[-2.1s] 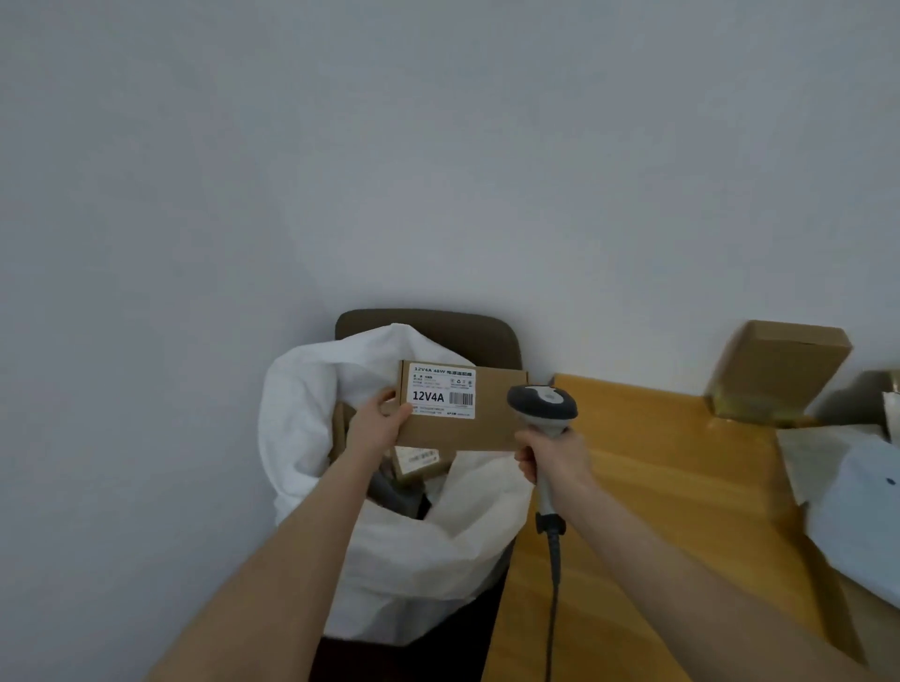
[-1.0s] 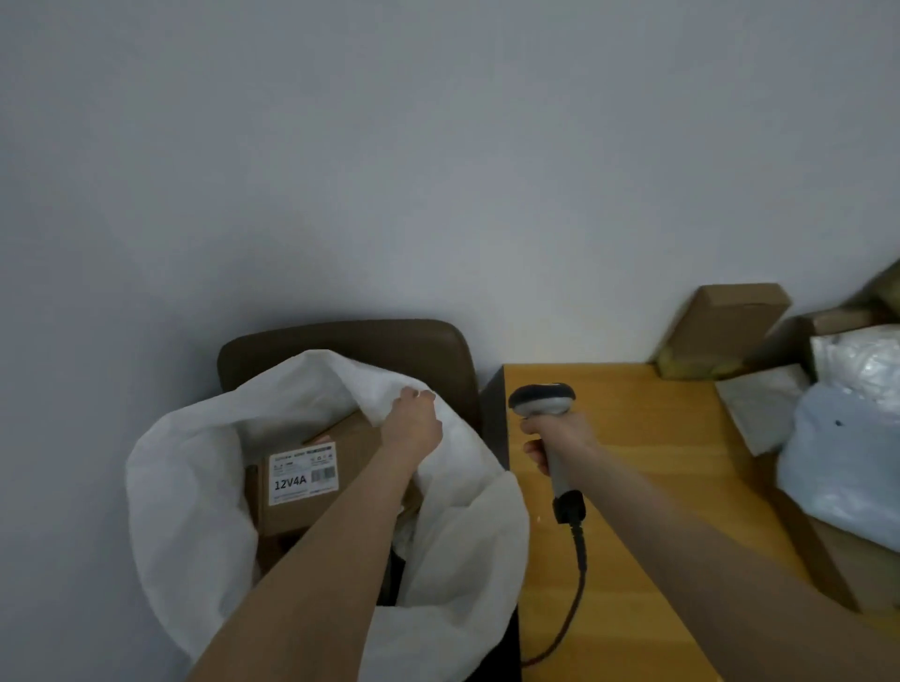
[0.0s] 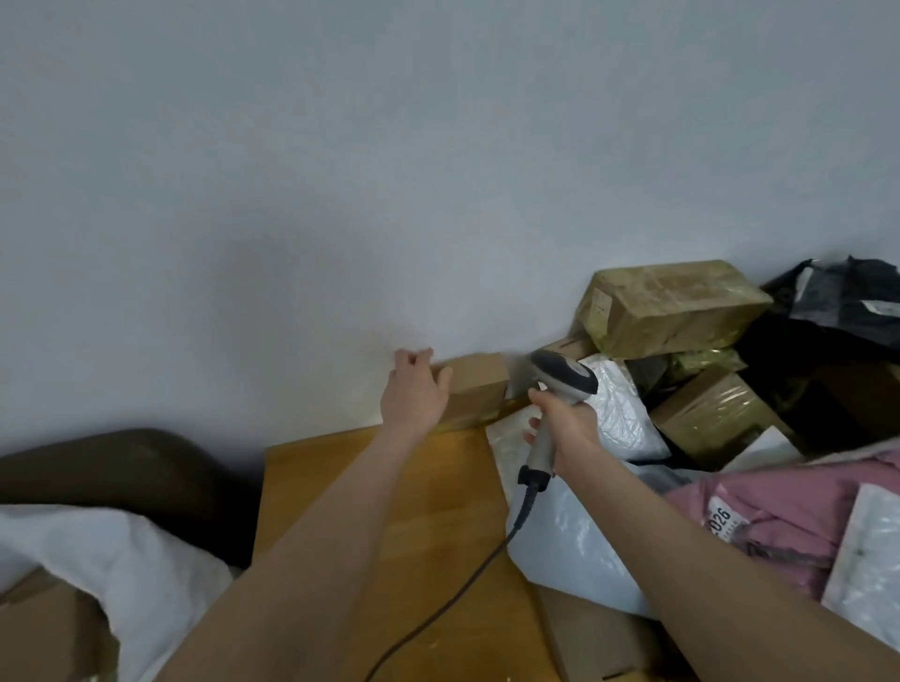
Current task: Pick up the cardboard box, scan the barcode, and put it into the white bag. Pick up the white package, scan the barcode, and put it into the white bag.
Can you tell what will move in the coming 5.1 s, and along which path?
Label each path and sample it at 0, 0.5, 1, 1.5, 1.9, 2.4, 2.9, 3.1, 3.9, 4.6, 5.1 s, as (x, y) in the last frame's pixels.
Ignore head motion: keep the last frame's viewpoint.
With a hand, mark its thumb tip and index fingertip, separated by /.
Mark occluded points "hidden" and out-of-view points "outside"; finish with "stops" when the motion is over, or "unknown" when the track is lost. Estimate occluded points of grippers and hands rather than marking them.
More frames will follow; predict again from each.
gray and black barcode scanner: (554, 404) (539, 464) (486, 480) (302, 670) outside outside outside outside outside outside outside
small cardboard box with yellow tape: (468, 389) (468, 460) (416, 467) (279, 447) (250, 464) (236, 480) (215, 489) (194, 505) outside outside outside
left hand: (444, 361)/(428, 352) (454, 482)/(458, 501) (391, 530)/(390, 529) (231, 551)/(229, 511) (191, 575)/(191, 527) (188, 591)/(180, 543) (170, 605)/(160, 558) (147, 622)/(139, 577) outside (222, 613)/(254, 555) outside/(534, 659)
right hand: (524, 393)/(536, 404) (509, 457)/(518, 457) (450, 482)/(463, 477) (267, 676)/outside outside outside outside outside outside outside outside

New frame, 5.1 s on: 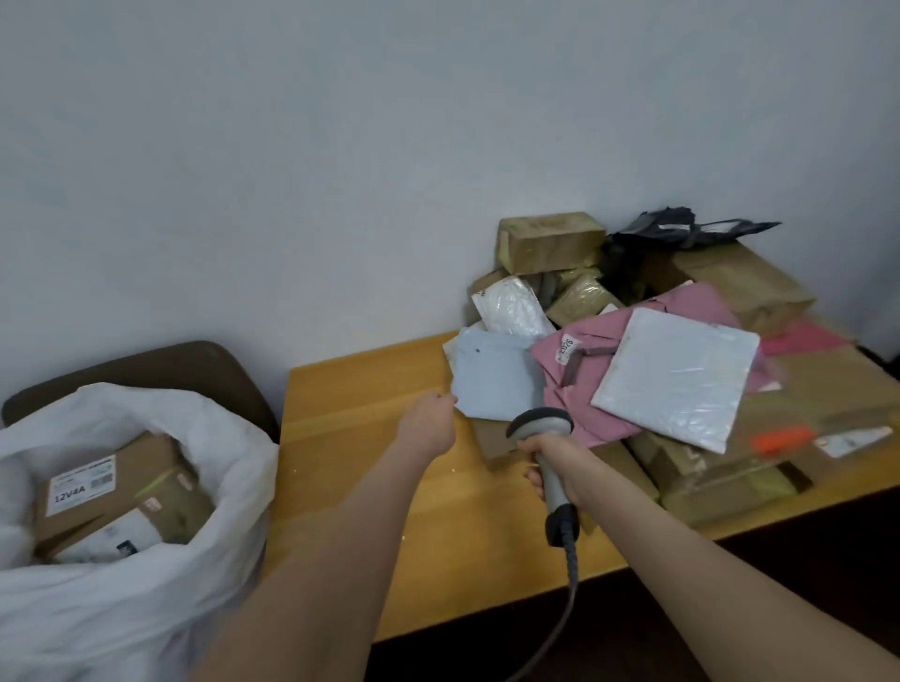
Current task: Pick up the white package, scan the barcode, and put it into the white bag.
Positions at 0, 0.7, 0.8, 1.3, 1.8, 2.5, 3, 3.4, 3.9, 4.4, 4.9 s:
gray and black barcode scanner: (546, 457) (759, 385) (773, 379) (736, 331) (654, 324) (604, 389) (613, 419) (618, 424) (565, 419) (437, 381) (248, 409)
white padded package: (676, 377) (659, 381) (652, 383) (601, 349) (528, 310) (484, 330) (488, 338) (489, 335) (456, 336) (356, 360) (143, 424)
left hand: (444, 418)/(450, 392) (650, 393)/(640, 362) (671, 392)/(649, 359) (637, 352)/(628, 353) (520, 337)/(520, 321) (473, 360)/(466, 353) (472, 372)/(462, 367) (469, 373)/(458, 368) (432, 373)/(422, 367) (335, 399)/(332, 394) (121, 478)/(121, 471)
right hand: (517, 455)/(523, 463) (727, 376)/(735, 384) (738, 370)/(748, 379) (708, 326)/(696, 331) (622, 326)/(633, 325) (579, 401)/(588, 409) (588, 433)/(598, 440) (594, 440)/(604, 446) (543, 437)/(549, 442) (414, 392)/(415, 390) (224, 424)/(226, 424)

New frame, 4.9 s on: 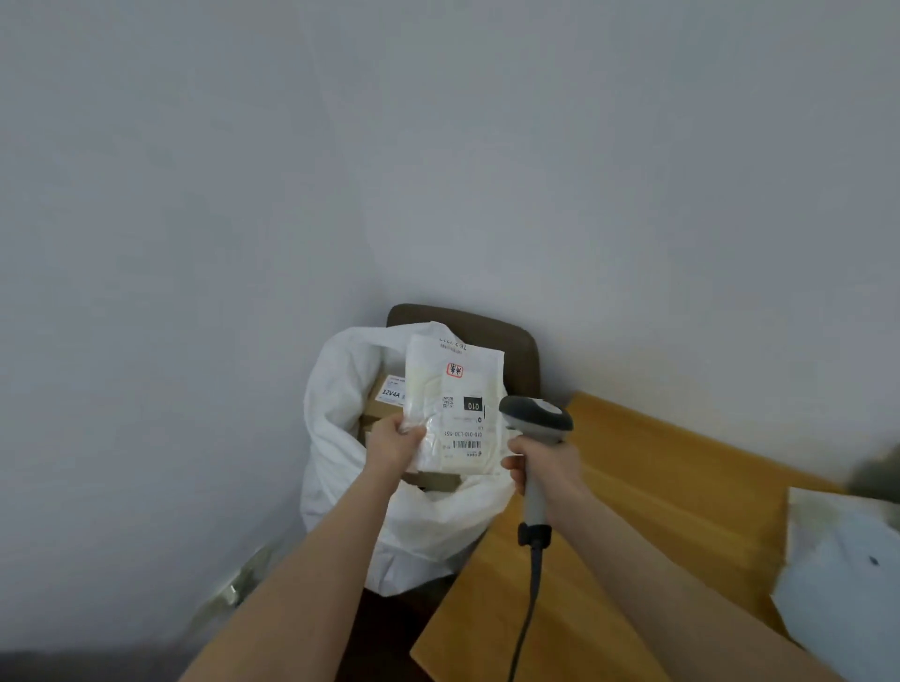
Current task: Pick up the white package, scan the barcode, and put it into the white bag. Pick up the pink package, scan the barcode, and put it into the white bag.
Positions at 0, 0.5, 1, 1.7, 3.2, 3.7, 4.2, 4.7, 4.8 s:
gray and black barcode scanner: (536, 450) (436, 400) (449, 410) (583, 576) hidden hidden outside outside outside
white padded package: (454, 405) (389, 393) (379, 388) (387, 397) stops
pink mailer package: outside outside outside outside outside outside outside (722, 555) (697, 567)
left hand: (420, 432)/(422, 427) (384, 401)/(374, 368) (406, 413)/(406, 393) (519, 478)/(526, 446) outside outside outside (773, 479)/(779, 480) (766, 493)/(774, 496)
right hand: (509, 451)/(510, 451) (417, 399)/(418, 402) (428, 404)/(435, 413) (558, 539)/(555, 559) unknown

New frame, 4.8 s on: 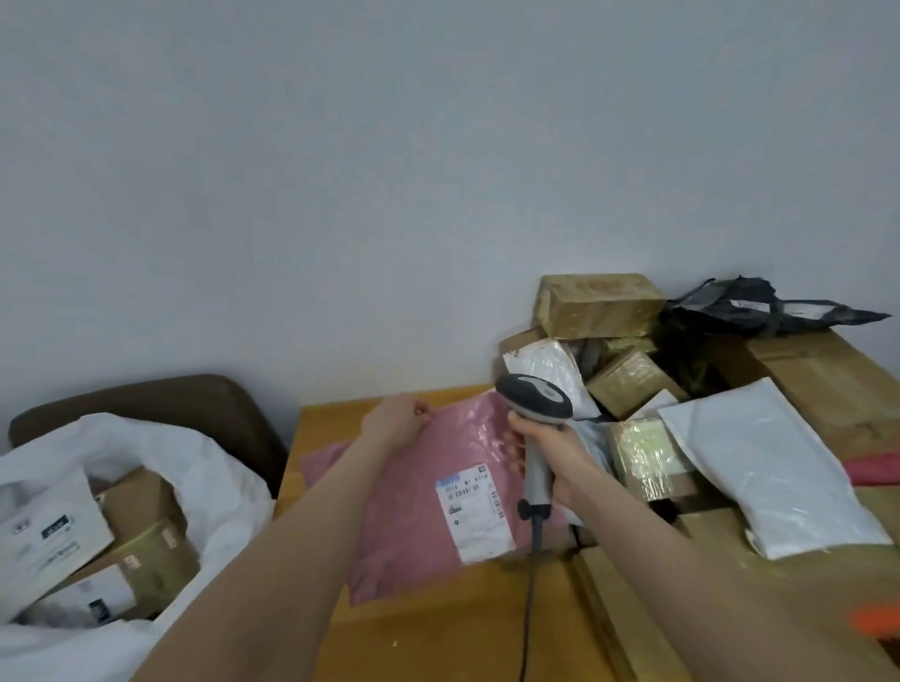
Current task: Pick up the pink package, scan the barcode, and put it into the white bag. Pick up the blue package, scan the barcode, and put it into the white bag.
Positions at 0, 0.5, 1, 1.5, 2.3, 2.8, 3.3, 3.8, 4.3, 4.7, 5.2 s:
gray and black barcode scanner: (536, 429) (479, 492) (465, 501) (467, 507) (466, 524) (461, 527) (405, 518) (161, 475) (154, 498) (187, 509) (286, 487)
pink mailer package: (429, 495) (420, 504) (413, 510) (395, 452) (398, 454) (389, 454) (343, 457) (92, 511) (79, 548) (93, 543) (101, 545)
left hand: (424, 418)/(432, 416) (374, 514)/(352, 518) (365, 530)/(355, 531) (326, 467)/(329, 470) (322, 468)/(316, 467) (312, 470)/(304, 466) (257, 484)/(247, 483) outside (112, 559)/(113, 506) (136, 555)/(130, 497) (248, 481)/(248, 451)
right hand: (505, 424)/(507, 429) (452, 488)/(465, 488) (438, 499)/(451, 496) (442, 512)/(447, 520) (438, 528)/(439, 543) (433, 531)/(437, 541) (377, 531)/(383, 533) (122, 478)/(141, 484) (133, 500)/(130, 510) (164, 517)/(165, 522) (263, 472)/(266, 487)

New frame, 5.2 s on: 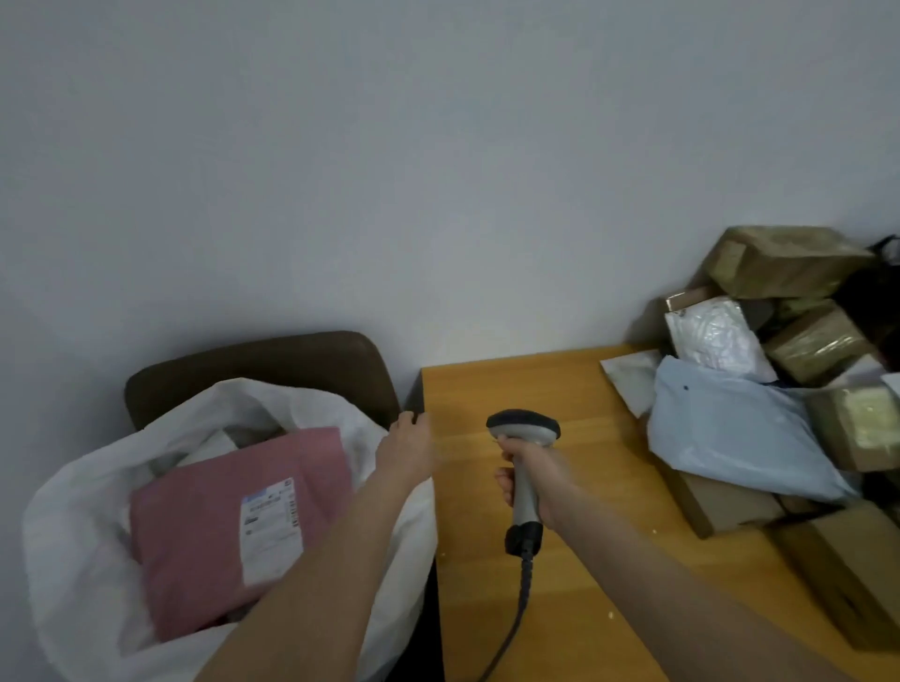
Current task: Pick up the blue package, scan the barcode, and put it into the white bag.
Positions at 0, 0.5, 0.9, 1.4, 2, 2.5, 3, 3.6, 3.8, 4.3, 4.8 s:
gray and black barcode scanner: (525, 458) (828, 440) (807, 436) (778, 382) (707, 412) (664, 439) (690, 393) (646, 433) (610, 436) (600, 442) (653, 470)
light blue mailer package: (738, 429) (738, 429) (685, 439) (615, 405) (564, 433) (552, 445) (557, 392) (546, 471) (550, 470) (553, 470) (562, 431)
left hand: (441, 449)/(427, 416) (707, 434)/(667, 406) (690, 427)/(672, 428) (570, 381)/(571, 375) (523, 437)/(490, 409) (522, 479)/(531, 449) (552, 392)/(551, 393) (526, 458)/(519, 445) (501, 439)/(468, 422) (514, 455)/(500, 459) (530, 426)/(515, 428)
right hand: (494, 442)/(498, 458) (799, 433)/(799, 443) (792, 427)/(790, 432) (749, 378)/(753, 385) (680, 407)/(690, 408) (640, 435)/(643, 434) (663, 395)/(669, 400) (623, 436)/(623, 435) (587, 439)/(596, 429) (578, 442)/(582, 437) (626, 472)/(629, 485)

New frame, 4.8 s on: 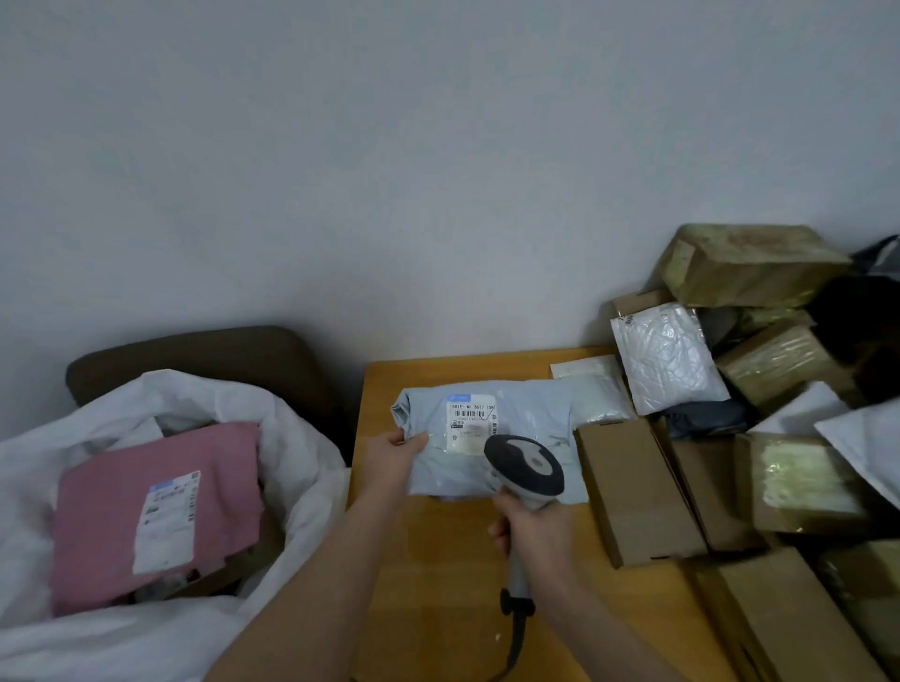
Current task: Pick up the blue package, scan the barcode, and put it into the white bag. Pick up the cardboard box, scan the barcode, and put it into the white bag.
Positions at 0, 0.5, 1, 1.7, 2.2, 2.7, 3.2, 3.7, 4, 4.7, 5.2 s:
gray and black barcode scanner: (523, 499) (546, 529) (527, 511) (196, 521) (151, 535) (259, 510) (578, 560) (765, 548) (711, 500) (707, 503) (705, 493)
light blue mailer package: (488, 439) (494, 448) (470, 439) (204, 498) (227, 542) (210, 520) stops
flat plain cardboard box: (638, 489) (638, 489) (638, 489) (638, 489) (638, 489) (638, 489) (638, 489) (638, 489) (633, 488) (644, 490) (588, 447)
left hand: (430, 437)/(419, 437) (435, 457)/(426, 455) (405, 456)/(394, 451) (51, 533)/(52, 532) (35, 573)/(30, 560) (192, 474)/(192, 435) (476, 488)/(471, 440) (628, 515)/(606, 478) (614, 484)/(587, 474) (643, 499)/(626, 510) (541, 472)/(538, 438)
right hand: (494, 499)/(494, 513) (515, 530)/(521, 561) (495, 516)/(492, 534) (169, 540)/(173, 543) (118, 560)/(141, 535) (231, 502)/(237, 518) (544, 541)/(550, 560) (729, 525)/(735, 538) (686, 489)/(701, 497) (680, 493)/(692, 494) (673, 486)/(676, 491)

